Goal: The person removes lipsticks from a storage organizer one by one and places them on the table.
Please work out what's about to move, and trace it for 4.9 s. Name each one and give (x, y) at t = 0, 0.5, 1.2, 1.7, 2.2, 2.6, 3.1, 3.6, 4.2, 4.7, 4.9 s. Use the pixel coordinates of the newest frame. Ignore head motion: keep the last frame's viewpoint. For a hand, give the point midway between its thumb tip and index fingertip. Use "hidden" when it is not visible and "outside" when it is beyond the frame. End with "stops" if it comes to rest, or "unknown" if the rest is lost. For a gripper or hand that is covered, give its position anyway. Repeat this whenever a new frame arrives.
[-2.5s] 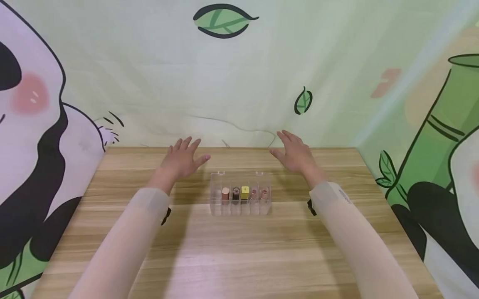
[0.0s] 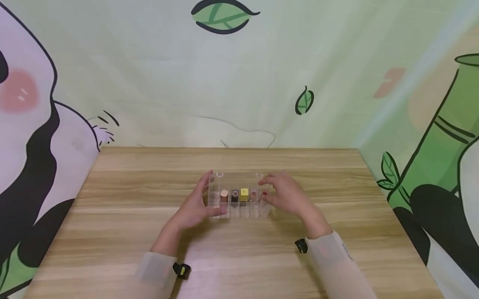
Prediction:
rose-gold lipstick with red end: (263, 197) (263, 197) (263, 197) (263, 197) (263, 195) (263, 195) (263, 192) (264, 190) (264, 186) (266, 181) (266, 180)
right hand: (256, 187) (257, 189) (257, 189) (256, 190) (256, 189) (256, 188) (257, 185) (259, 181) (260, 177) (261, 174) (262, 173)

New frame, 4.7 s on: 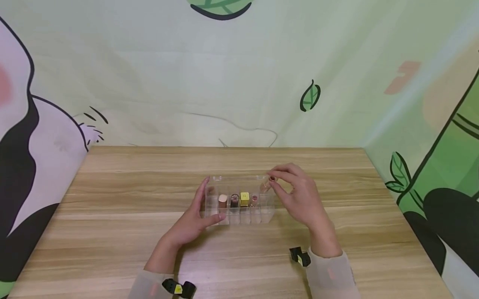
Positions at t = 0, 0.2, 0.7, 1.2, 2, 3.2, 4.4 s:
rose-gold lipstick with red end: (268, 184) (268, 183) (271, 179) (275, 176) (280, 174) stops
right hand: (264, 176) (265, 175) (267, 172) (272, 169) (278, 167) stops

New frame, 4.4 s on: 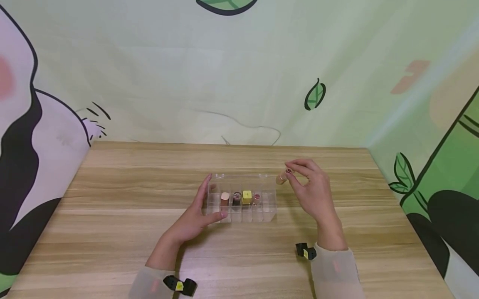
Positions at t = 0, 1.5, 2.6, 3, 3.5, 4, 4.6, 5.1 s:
rose-gold lipstick with red end: (284, 176) (281, 185) stops
right hand: (280, 168) (275, 175) stops

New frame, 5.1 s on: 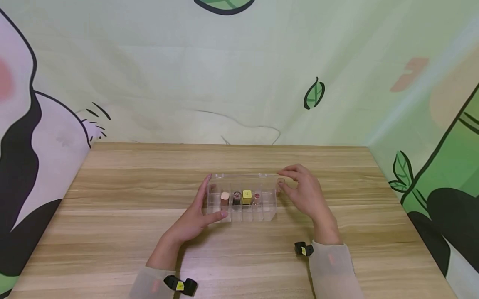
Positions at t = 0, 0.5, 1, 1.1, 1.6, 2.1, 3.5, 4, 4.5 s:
right hand: (273, 177) (272, 175) (269, 177) (268, 177) (263, 179) (259, 182) (249, 189) stops

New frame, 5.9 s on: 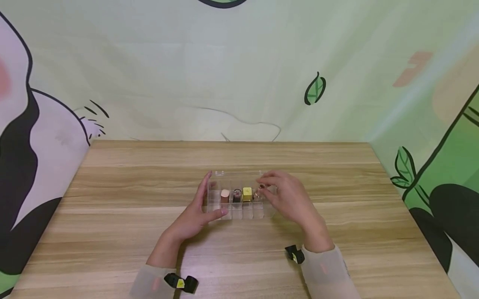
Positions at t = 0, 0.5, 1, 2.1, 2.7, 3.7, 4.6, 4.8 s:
shiny gold lipstick: (259, 193) (260, 189) (265, 184) (270, 177) (274, 174) (280, 171) (285, 170) (286, 169)
right hand: (253, 184) (256, 181) (262, 176) (268, 170) (272, 166) (278, 164) (282, 163) (283, 162)

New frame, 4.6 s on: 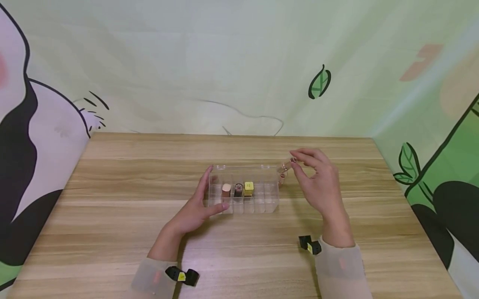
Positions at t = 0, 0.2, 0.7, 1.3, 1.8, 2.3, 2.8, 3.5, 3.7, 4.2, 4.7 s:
shiny gold lipstick: (287, 165) (289, 164) (291, 164) (294, 164) (295, 164) (297, 164) (297, 165) stops

